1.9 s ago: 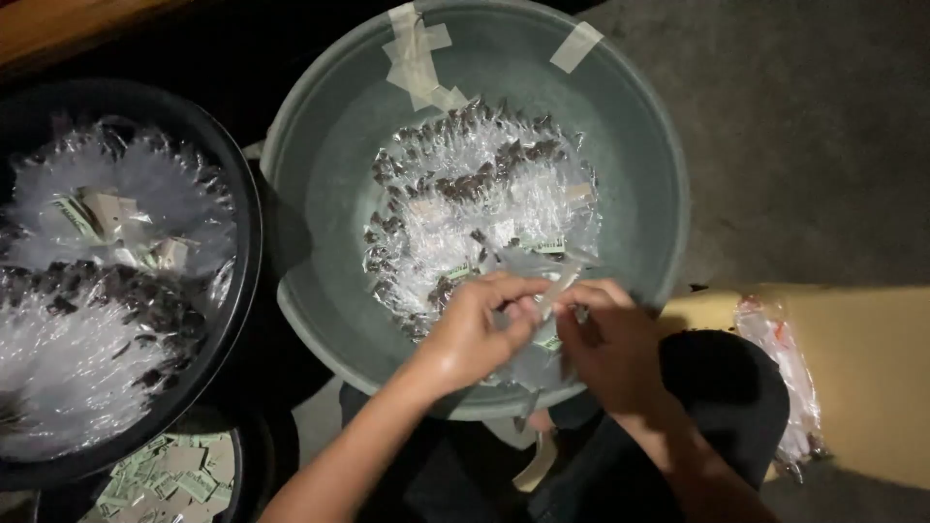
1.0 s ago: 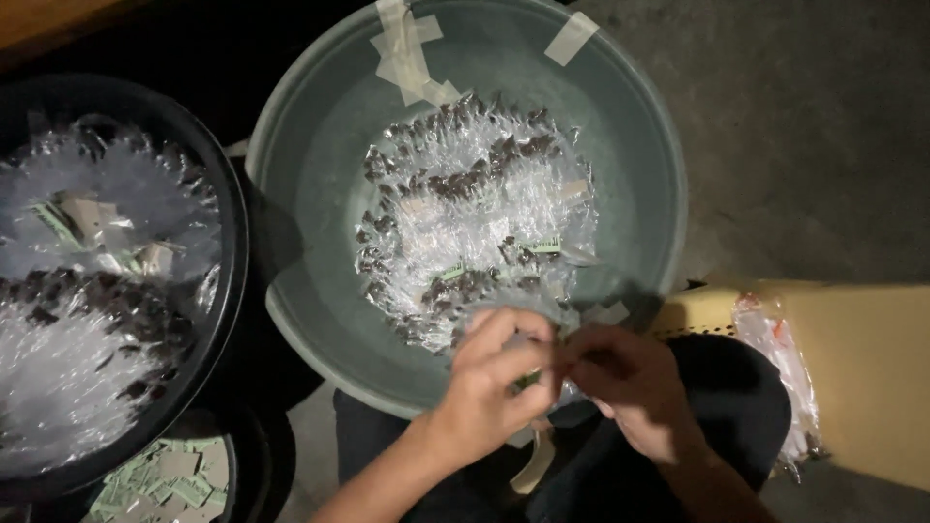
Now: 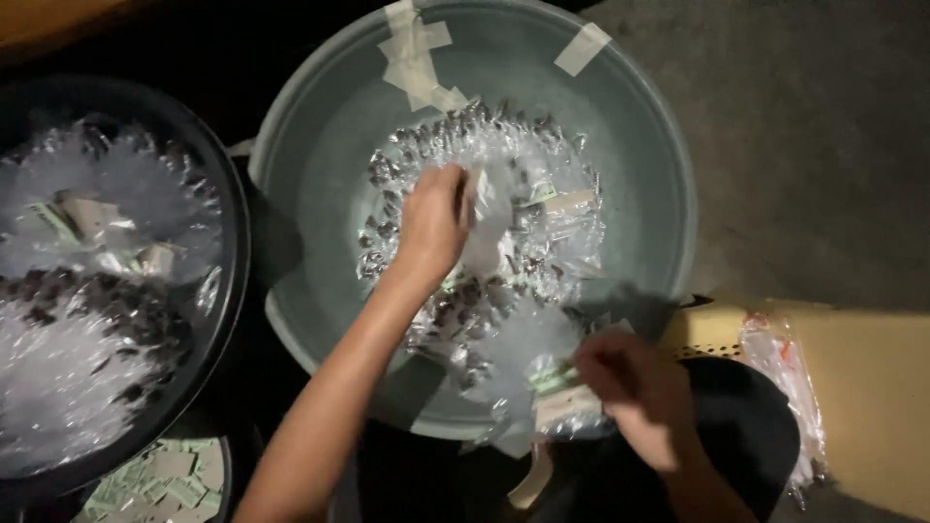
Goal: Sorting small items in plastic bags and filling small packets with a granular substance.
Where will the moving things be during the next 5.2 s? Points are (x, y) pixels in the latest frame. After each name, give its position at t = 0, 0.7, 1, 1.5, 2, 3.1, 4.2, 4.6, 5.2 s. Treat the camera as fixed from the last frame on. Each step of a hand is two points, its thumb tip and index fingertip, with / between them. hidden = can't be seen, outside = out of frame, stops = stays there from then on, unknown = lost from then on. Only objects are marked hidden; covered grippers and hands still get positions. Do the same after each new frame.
bunch of clear plastic packets with green labels: (530, 370) (526, 391) (532, 387) (532, 358) (539, 359) (512, 373) (542, 350) (538, 352) (531, 351)
clear plastic packet with card label: (487, 218) (549, 335) hidden hidden hidden hidden hidden hidden hidden
clear plastic packet with card label: hidden hidden hidden hidden hidden hidden hidden (563, 244) (561, 203)
left hand: (465, 187)/(464, 190) (532, 351)/(553, 328) (542, 356)/(554, 353) (524, 366)/(526, 370) (557, 258)/(564, 266) (517, 337)/(531, 314) (558, 343)/(550, 360) (564, 283)/(570, 278) (528, 186)/(534, 172)
right hand: (582, 365)/(580, 360) (547, 348)/(544, 334) (552, 349)/(544, 326) (557, 367)/(567, 358) (614, 326)/(595, 365) (553, 332)/(556, 324) (568, 358)/(572, 345) (530, 418)/(526, 422) (582, 367)/(584, 349)

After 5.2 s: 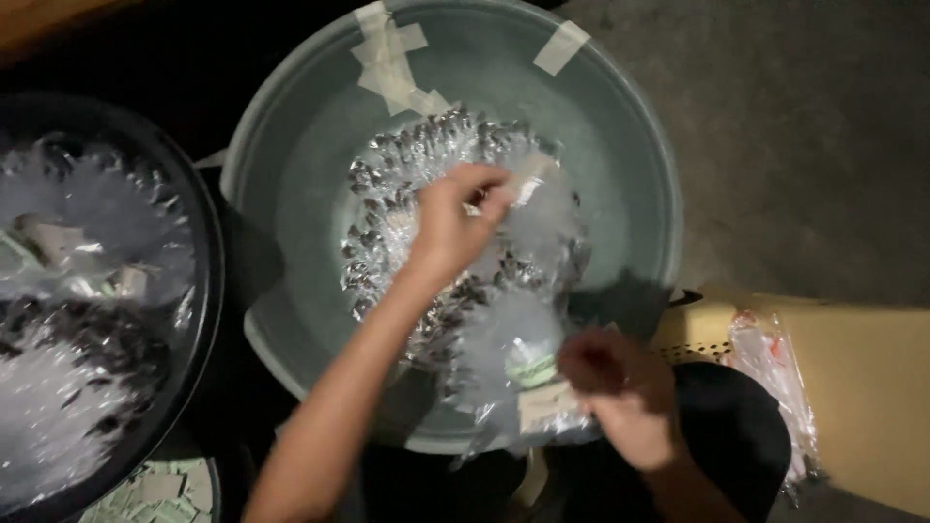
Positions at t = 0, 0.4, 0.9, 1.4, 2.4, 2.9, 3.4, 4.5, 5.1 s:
bunch of clear plastic packets with green labels: (516, 363) (501, 377) (507, 387) (508, 341) (526, 349) (508, 390) (505, 409) (520, 374) (517, 349)
clear plastic packet with card label: (541, 211) (510, 324) (528, 343) hidden hidden hidden hidden hidden hidden
clear plastic packet with card label: hidden (527, 205) (527, 205) (527, 205) (532, 194) (519, 317) (512, 372) hidden hidden
clear plastic packet with card label: hidden hidden hidden hidden hidden hidden hidden (535, 240) (532, 165)
left hand: (506, 194)/(511, 180) (480, 332)/(494, 316) (518, 356)/(536, 338) (510, 356)/(518, 355) (516, 217)/(519, 216) (503, 332)/(521, 321) (515, 358)/(525, 348) (518, 265)/(529, 245) (521, 155)/(515, 149)
right hand: (567, 378)/(570, 359) (542, 345)/(542, 334) (531, 345)/(526, 338) (542, 365)/(543, 338) (565, 359)/(560, 351) (537, 334)/(540, 336) (509, 367)/(507, 353) (527, 411)/(528, 405) (539, 371)/(540, 380)

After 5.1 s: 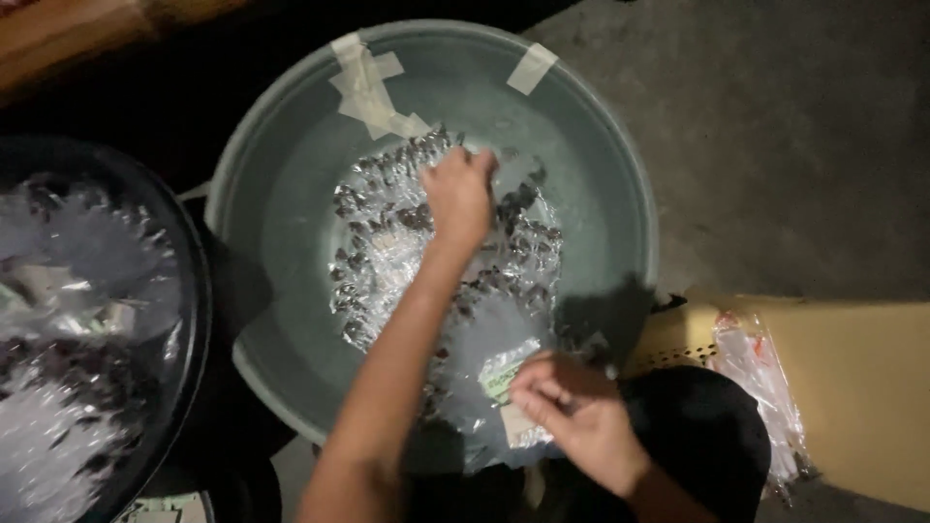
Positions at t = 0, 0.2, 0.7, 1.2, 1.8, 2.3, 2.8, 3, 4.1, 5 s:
bunch of clear plastic packets with green labels: (497, 370) (488, 391) (458, 503) (449, 507) (463, 500) (420, 508) (441, 487) (448, 482) (430, 505) (440, 481)
clear plastic packet with card label: (509, 186) (496, 220) (491, 366) hidden hidden hidden hidden hidden hidden hidden
left hand: (497, 177)/(491, 171) (447, 197)/(443, 208) (482, 360)/(492, 342) (472, 381)/(469, 375) (482, 468)/(451, 332) (435, 351)/(437, 346) (461, 344)/(471, 339) (477, 364)/(479, 342) (468, 362)/(458, 332) (477, 375)/(474, 374)
right hand: (519, 392)/(520, 400) (537, 365)/(536, 355) (491, 373)/(489, 375) (480, 392)/(474, 373) (455, 369)/(454, 359) (444, 362)/(472, 299) (478, 353)/(464, 339) (474, 333)/(469, 324) (465, 395)/(458, 391) (492, 346)/(487, 340)

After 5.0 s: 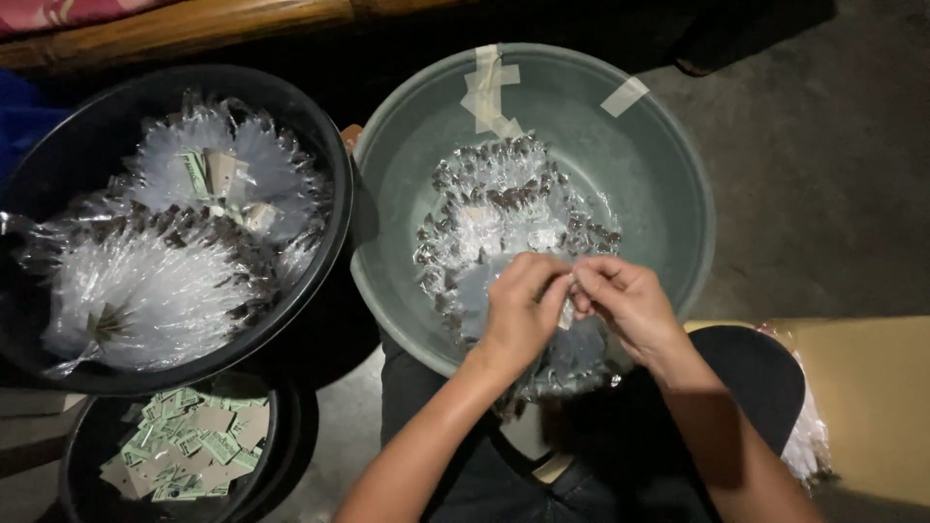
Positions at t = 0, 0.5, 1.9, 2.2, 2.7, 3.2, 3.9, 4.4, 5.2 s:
bunch of clear plastic packets with green labels: (549, 327) (550, 334) (99, 202) hidden hidden hidden (126, 175) stops
thin clear plastic tie strip: hidden hidden hidden hidden hidden hidden (590, 393) (565, 363) (589, 349)
left hand: (573, 277)/(574, 272) (581, 313)/(568, 289) (156, 188)/(144, 183) unknown
right hand: (579, 270)/(572, 269) (587, 291)/(578, 286) (609, 312)/(609, 310) unknown

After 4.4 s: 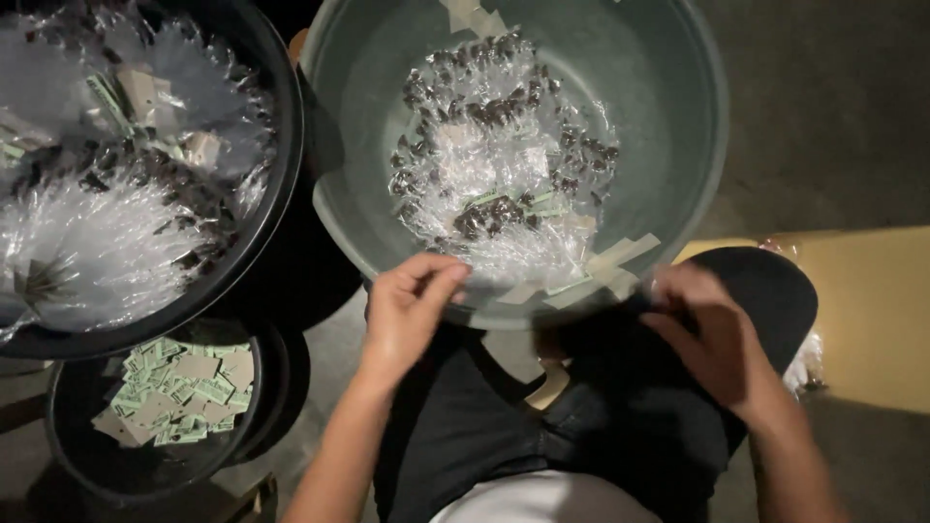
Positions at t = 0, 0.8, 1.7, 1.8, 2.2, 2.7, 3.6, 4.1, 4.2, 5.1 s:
small bunch of clear plastic packets with green labels: hidden hidden hidden hidden (517, 190) (580, 254) (567, 267) (601, 266) (599, 265) (585, 245)
thin clear plastic tie strip: (559, 298) (586, 281) (659, 228) (659, 227) (647, 233) hidden hidden hidden hidden hidden
left hand: (468, 274)/(474, 274) (591, 277)/(574, 287) (535, 272)/(533, 250) (530, 255)/(531, 247) (510, 166)/(511, 159) (577, 250)/(583, 228) (508, 215)/(514, 229) (614, 238)/(620, 230) (615, 229)/(620, 225) (521, 171)/(535, 157)
right hand: (656, 316)/(659, 284) (585, 277)/(585, 262) (672, 211)/(676, 208) (673, 211)/(677, 207) (646, 220)/(646, 216) (588, 240)/(591, 239) (612, 272)/(617, 279) (630, 232)/(628, 217) (626, 232)/(620, 221) (627, 215)/(628, 212)

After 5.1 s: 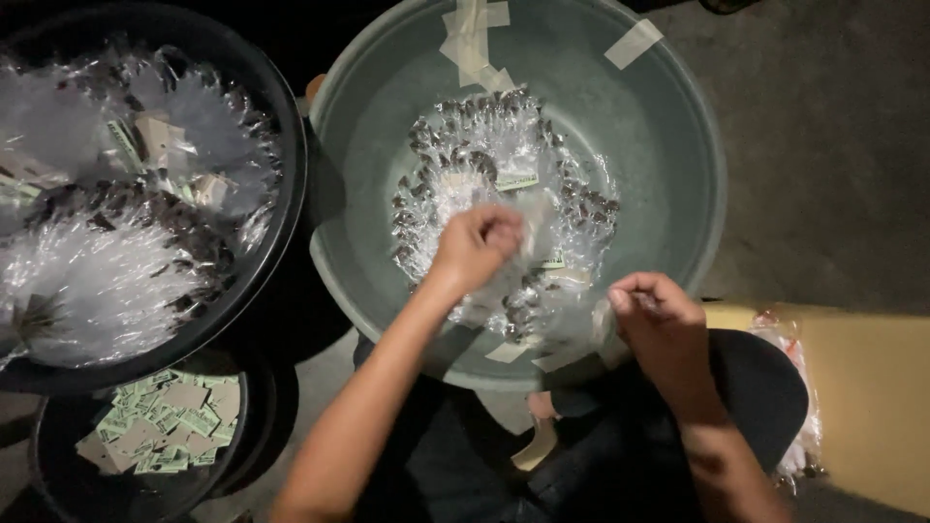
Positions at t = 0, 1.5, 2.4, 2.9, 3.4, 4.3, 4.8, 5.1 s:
small bunch of clear plastic packets with green labels: (570, 320) (580, 325) (557, 324) (564, 322) (568, 313) (554, 297) (557, 307) (558, 317)
clear plastic packet with card label: hidden hidden (453, 228) (453, 228) (453, 228) (461, 222) (519, 259) (563, 282)
left hand: (511, 240)/(525, 226) (583, 277)/(583, 268) (536, 277)/(545, 261) (558, 291)/(574, 276) (565, 301)/(562, 294) (456, 227)/(465, 220) (510, 271)/(517, 257) (556, 284)/(564, 264)
right hand: (612, 295)/(614, 291) (615, 293)/(614, 287) (574, 287)/(578, 283) (572, 286)/(576, 283) (573, 303)/(576, 293) (619, 274)/(624, 278) (590, 277)/(593, 272) (576, 280)/(578, 279)

